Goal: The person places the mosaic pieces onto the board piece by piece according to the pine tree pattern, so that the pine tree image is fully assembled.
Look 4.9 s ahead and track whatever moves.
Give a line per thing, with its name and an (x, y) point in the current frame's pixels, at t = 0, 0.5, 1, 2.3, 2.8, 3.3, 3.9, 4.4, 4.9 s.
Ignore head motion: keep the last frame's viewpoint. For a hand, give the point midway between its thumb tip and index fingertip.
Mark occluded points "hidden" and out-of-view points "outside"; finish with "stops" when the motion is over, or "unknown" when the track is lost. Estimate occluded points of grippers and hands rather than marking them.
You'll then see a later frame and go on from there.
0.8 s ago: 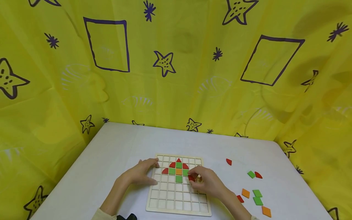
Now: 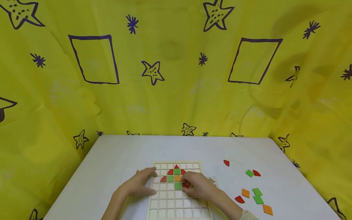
red quarter-circle mosaic piece: (227, 163) (227, 163) hidden (227, 163) (227, 165) (225, 166) (216, 170) (204, 173) (191, 178)
right hand: (184, 187) (199, 180) (221, 168) (227, 163) (229, 165) (228, 168) (220, 171) (207, 175) (195, 180)

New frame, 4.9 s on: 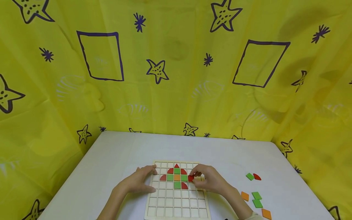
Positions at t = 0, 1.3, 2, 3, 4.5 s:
red quarter-circle mosaic piece: (191, 178) (170, 186) stops
right hand: (195, 180) (174, 189) (178, 188) (213, 181) (245, 198)

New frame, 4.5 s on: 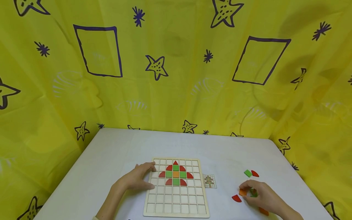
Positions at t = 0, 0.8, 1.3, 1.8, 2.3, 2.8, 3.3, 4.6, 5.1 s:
orange square mosaic piece: (243, 192) (236, 185) (215, 185) (193, 187) (179, 190) (176, 190) stops
right hand: (243, 195) (236, 188) (217, 187) (195, 189) (181, 193) (178, 193) (189, 190) (242, 174) (248, 173)

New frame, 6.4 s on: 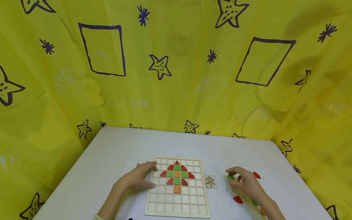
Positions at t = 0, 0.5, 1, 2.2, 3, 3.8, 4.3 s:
green square mosaic piece: (230, 177) (212, 182) (195, 188) (184, 190) stops
right hand: (230, 177) (212, 183) (194, 190) (182, 196) (214, 193) (240, 190) (253, 193)

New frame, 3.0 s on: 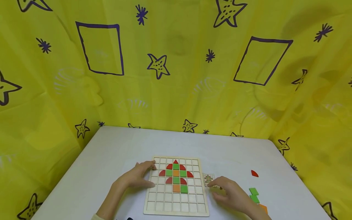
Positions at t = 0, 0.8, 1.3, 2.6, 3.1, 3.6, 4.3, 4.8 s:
green square mosaic piece: (254, 191) (254, 191) (254, 191) (247, 186) (227, 186) (208, 187) (185, 194) (180, 197)
right hand: (213, 192) (238, 189) (251, 191) (248, 189) (229, 187) (210, 190) (187, 196) (180, 198)

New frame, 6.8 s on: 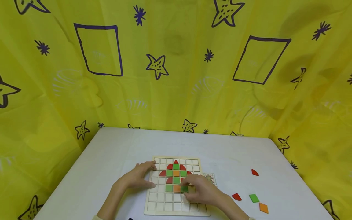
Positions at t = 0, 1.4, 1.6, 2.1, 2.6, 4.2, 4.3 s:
green square mosaic piece: (254, 198) (254, 198) (254, 198) (254, 198) (253, 196) (211, 190) (208, 191)
right hand: (185, 192) (241, 187) (248, 188) (255, 198) (254, 199) (216, 194) (211, 195)

